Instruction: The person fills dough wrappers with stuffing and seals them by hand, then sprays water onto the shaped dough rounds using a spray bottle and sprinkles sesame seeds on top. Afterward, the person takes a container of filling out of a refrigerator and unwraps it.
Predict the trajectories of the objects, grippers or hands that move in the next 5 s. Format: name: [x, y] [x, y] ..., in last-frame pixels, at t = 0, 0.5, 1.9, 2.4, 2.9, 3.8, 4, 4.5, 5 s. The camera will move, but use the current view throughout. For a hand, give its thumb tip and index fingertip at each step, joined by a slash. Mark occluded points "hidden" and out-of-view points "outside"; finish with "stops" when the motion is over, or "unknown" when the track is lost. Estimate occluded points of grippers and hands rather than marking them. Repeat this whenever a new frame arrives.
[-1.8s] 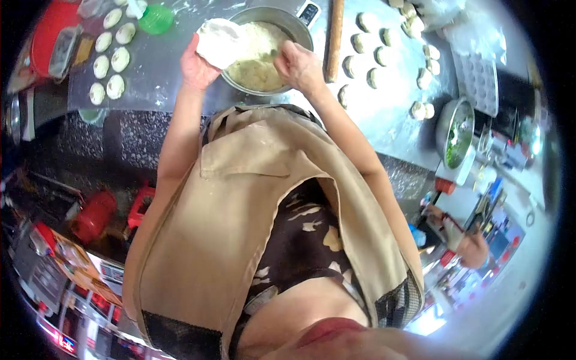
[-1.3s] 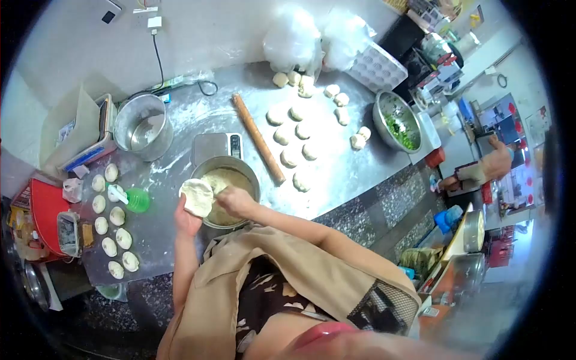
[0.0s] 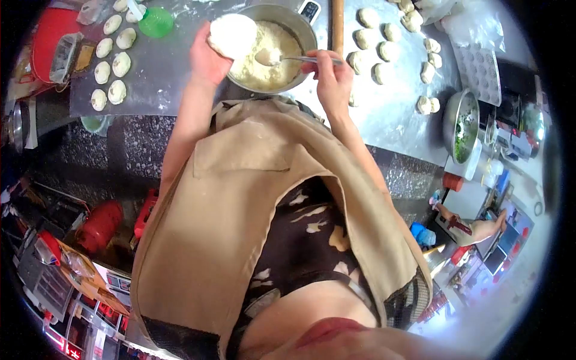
metal spoon: [290, 58] [271, 47] hidden hidden hidden hidden hidden [280, 53] [280, 53]
white dough piece: [232, 36] [261, 35] [272, 58] [269, 52] [284, 30] [288, 44] [291, 46] [305, 80] [364, 85]
left hand: [206, 23]/[230, 18] [229, 14]/[265, 15] [269, 60]/[287, 39] [269, 48]/[273, 42] [276, 35]/[281, 28] [275, 47]/[290, 20] [283, 50]/[299, 19] [304, 55]/[320, 70] [350, 66]/[363, 72]
right hand: [321, 52]/[310, 56] [285, 78]/[284, 65] [283, 57]/[282, 53] [288, 57]/[285, 46] [297, 41]/[302, 36] [299, 53]/[294, 46] [304, 52]/[303, 45] [320, 87]/[321, 79] [372, 96]/[374, 93]

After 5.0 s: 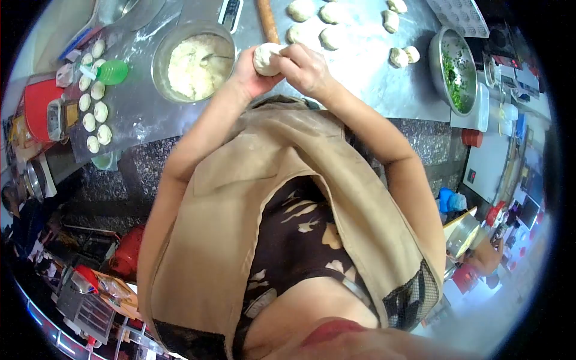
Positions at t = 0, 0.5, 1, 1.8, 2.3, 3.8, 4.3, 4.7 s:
white dough piece: [267, 59] [342, 57] [339, 60] [335, 66] stops
white dough piece: [399, 57] [399, 57] [399, 57] [364, 30] outside [281, 23] [274, 26] [277, 19]
left hand: [262, 46]/[280, 45] [332, 47]/[333, 56] [356, 64]/[361, 46] [369, 11]/[366, 8] outside [284, 15]/outside [272, 12]/outside [278, 23]/[270, 9]
right hand: [282, 67]/[279, 62] [347, 60]/[343, 61] [382, 63]/[379, 64] [390, 24]/[374, 23] [345, 1]/outside [296, 16]/[288, 2] [287, 17]/[280, 11] [284, 13]/[286, 3]

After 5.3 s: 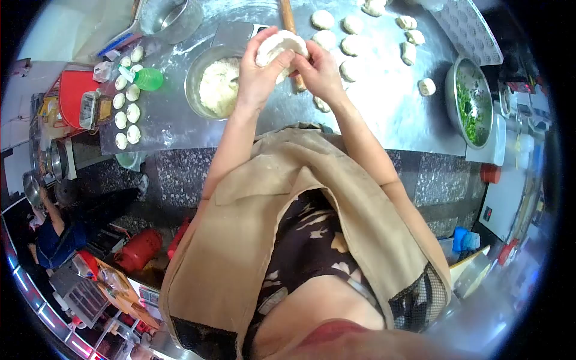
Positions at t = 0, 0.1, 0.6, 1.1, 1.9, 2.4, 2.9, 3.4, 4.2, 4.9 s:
metal spoon: [235, 79] [235, 79] [238, 79] [241, 78] [247, 102] [233, 75] hidden hidden hidden [223, 85]
white dough piece: [281, 52] [275, 57] [246, 80] [183, 102] [182, 101] [208, 81] [204, 85] [228, 88] [239, 83] [240, 72]
left hand: [283, 48]/[279, 36] [278, 53]/[275, 44] [238, 75]/[234, 68] [166, 108]/[172, 95] [168, 104]/[172, 92] [184, 81]/[204, 67] [179, 82]/[197, 69] [225, 79]/[233, 71] [248, 84]/[263, 70] [241, 68]/[238, 54]
right hand: [293, 53]/[291, 45] [288, 61]/[287, 54] [260, 81]/[258, 79] [241, 81]/[244, 82] [235, 95]/[245, 94] [236, 77]/[236, 74] [248, 71]/[240, 56] [246, 78]/[241, 72] [252, 74]/[250, 68] [259, 70]/[255, 65]

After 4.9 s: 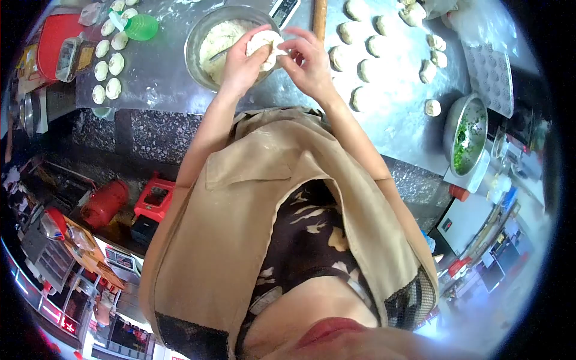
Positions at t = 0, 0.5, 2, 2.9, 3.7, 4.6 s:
white dough piece: [265, 49] [267, 60] [307, 95] outside outside [400, 9]
white dough piece: [412, 15] [412, 15] [412, 15] [412, 15] [406, 19] [396, 29]
left hand: [267, 45]/[266, 26] [259, 59]/[273, 27] [311, 71]/[320, 86] outside/[376, 8] outside outside/[411, 8]
right hand: [288, 52]/[286, 47] [284, 64]/[279, 55] [323, 111]/[322, 106] outside [412, 17]/[420, 24] [464, 61]/[418, 20]

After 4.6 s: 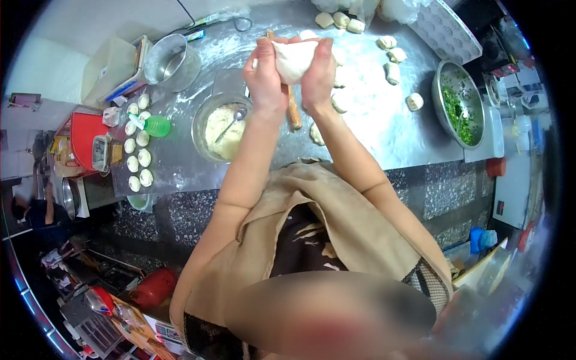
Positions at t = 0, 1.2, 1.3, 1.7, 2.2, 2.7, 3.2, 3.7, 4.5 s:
white dough piece: [292, 59] [292, 80] [288, 72] [285, 70] [282, 78] [282, 80] [281, 84] [274, 91] [263, 91]
left hand: [257, 41]/[284, 40] [281, 67]/[290, 67] [274, 64]/[273, 59] [276, 63]/[272, 48] [273, 62]/[262, 46] [280, 76]/[273, 62] [280, 76]/[279, 68] [268, 87]/[270, 70] [268, 87]/[260, 74]
right hand: [333, 40]/[298, 42] [296, 61]/[275, 65] [306, 57]/[286, 59] [290, 70]/[288, 63] [291, 75]/[289, 66] [293, 68]/[293, 58] [292, 75]/[293, 71] [288, 85]/[284, 78] [283, 78]/[281, 68]

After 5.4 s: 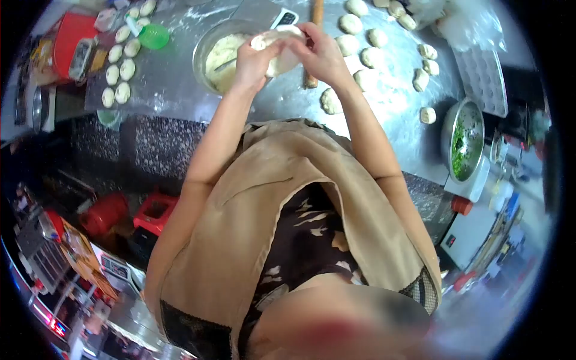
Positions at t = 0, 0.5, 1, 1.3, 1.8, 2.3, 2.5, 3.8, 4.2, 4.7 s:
metal spoon: [225, 65] [219, 66] [239, 63] [254, 62] [231, 77] [239, 80] [247, 67] [243, 73] stops
white dough piece: [278, 49] [182, 67] [185, 67] [186, 67] [189, 74] [193, 69] [195, 64] [217, 45] [226, 49] [230, 53]
left hand: [284, 45]/[279, 31] [174, 67]/[177, 59] [180, 63]/[179, 58] [182, 63]/[180, 58] [182, 62]/[180, 56] [180, 61]/[177, 55] [182, 59]/[184, 55] [217, 36]/[231, 34] [231, 46]/[243, 35] [236, 52]/[252, 33]
right hand: [297, 40]/[297, 32] [228, 60]/[228, 59] [243, 43]/[244, 40] [248, 51]/[259, 53] [239, 76]/[237, 75] [243, 70]/[241, 73] [252, 55]/[248, 59] [243, 45]/[235, 36] [247, 39]/[247, 34] [246, 49]/[247, 41]

